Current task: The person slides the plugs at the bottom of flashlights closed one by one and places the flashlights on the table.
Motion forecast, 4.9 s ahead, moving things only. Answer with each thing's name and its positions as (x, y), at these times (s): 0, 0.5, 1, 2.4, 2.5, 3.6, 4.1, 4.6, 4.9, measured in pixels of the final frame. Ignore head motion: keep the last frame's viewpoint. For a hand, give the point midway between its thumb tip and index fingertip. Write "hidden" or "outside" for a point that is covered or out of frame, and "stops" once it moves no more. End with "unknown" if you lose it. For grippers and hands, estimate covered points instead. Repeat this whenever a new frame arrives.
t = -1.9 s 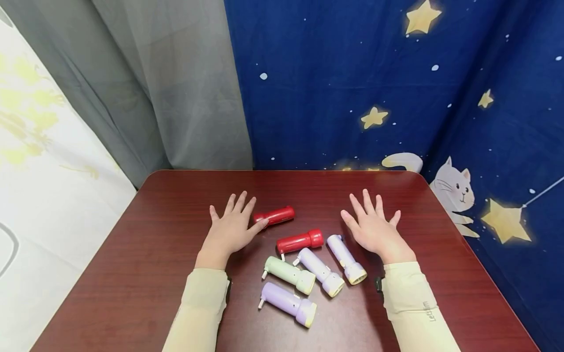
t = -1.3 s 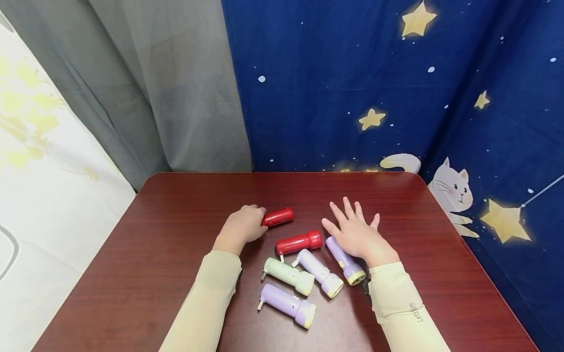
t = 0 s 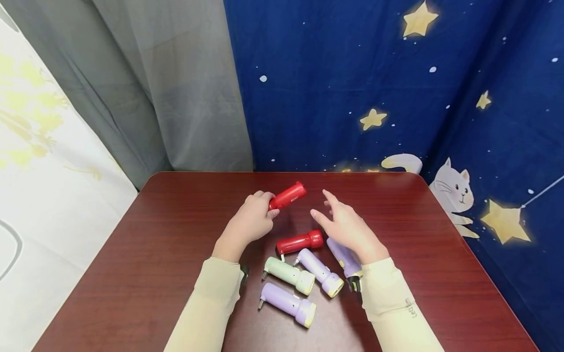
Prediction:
red flashlight: (285, 198) (291, 203) (296, 208) (295, 215) stops
left hand: (271, 207) (281, 214) (290, 215) (300, 215) stops
right hand: (313, 201) (305, 191) (297, 197) (297, 207) stops

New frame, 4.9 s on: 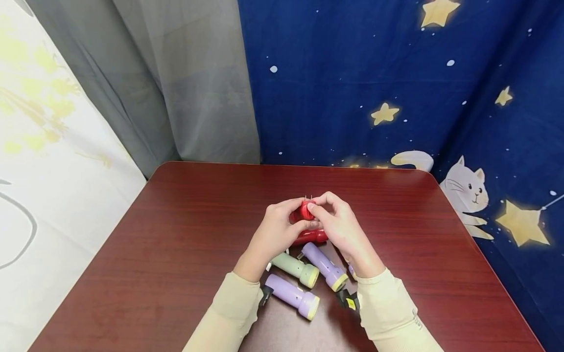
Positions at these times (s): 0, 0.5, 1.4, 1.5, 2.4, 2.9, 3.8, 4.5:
red flashlight: (305, 212) (306, 213) (305, 211) (306, 211) (307, 212) (306, 211) (282, 199) (223, 196)
left hand: (310, 213) (310, 213) (305, 210) (305, 210) (309, 216) (303, 212) (278, 196) (218, 193)
right hand: (306, 207) (306, 208) (304, 208) (303, 207) (310, 201) (309, 198) (309, 202) (328, 223)

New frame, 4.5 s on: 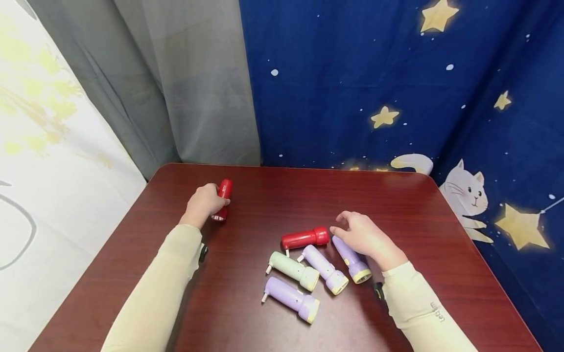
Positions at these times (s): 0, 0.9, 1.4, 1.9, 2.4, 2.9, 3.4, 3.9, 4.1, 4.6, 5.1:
purple flashlight with yellow rim: (351, 258) (351, 258) (352, 258) (354, 253) (343, 239) (327, 226) (314, 221) (311, 220) (310, 220) (306, 221) (305, 219)
left hand: (218, 197) (228, 203) (228, 205) (244, 182) (276, 189) (306, 215) (310, 206) stops
right hand: (329, 226) (337, 241) (336, 246) (341, 238) (330, 221) (320, 209) (312, 208) (306, 208) (305, 209) stops

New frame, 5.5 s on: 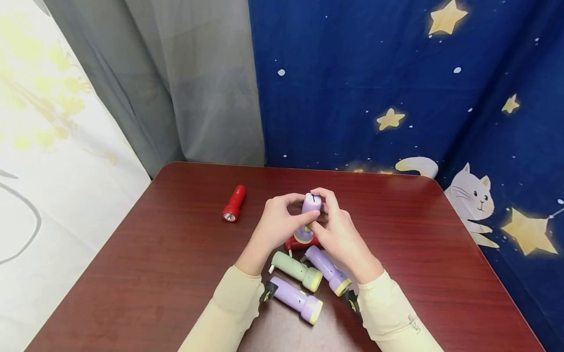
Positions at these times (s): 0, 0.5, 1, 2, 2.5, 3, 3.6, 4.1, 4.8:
purple flashlight with yellow rim: (308, 218) (308, 219) (308, 223) (307, 220) (308, 222) (309, 218) (309, 219) (282, 206) (260, 205)
left hand: (310, 207) (309, 208) (311, 213) (310, 207) (309, 206) (307, 203) (308, 208) (278, 194) (257, 197)
right hand: (305, 208) (305, 209) (307, 214) (308, 208) (308, 207) (309, 204) (308, 201) (309, 228) (329, 267)

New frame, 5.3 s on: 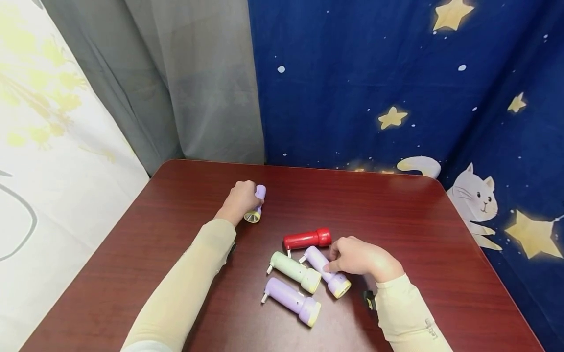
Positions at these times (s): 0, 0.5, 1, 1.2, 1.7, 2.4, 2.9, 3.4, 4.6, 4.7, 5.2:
purple flashlight with yellow rim: (328, 271) (327, 270) (327, 271) (327, 271) (329, 270) (334, 257) (332, 239) (331, 215) (329, 262) (329, 262) (326, 248)
left hand: (253, 198) (251, 190) (244, 183) (251, 196) (251, 199) (257, 190) (277, 189) (291, 198) (274, 261) (275, 261) (284, 252)
right hand: (325, 271) (326, 274) (324, 275) (323, 275) (326, 273) (328, 259) (328, 240) (328, 216) (324, 262) (323, 262) (322, 248)

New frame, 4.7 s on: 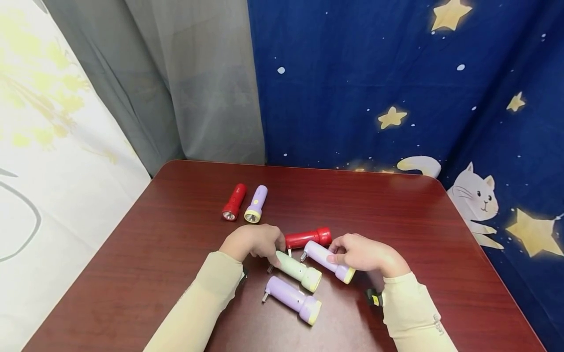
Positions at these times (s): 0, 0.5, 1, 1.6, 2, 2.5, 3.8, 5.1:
purple flashlight with yellow rim: (330, 262) (327, 248) (318, 204) (307, 198) (308, 198) (308, 209) stops
left hand: (275, 262) (285, 252) (306, 203) (307, 191) (308, 191) (307, 202) (313, 202) (308, 199)
right hand: (325, 262) (323, 248) (316, 205) (311, 188) (311, 183) (307, 196) (309, 205) (309, 203)

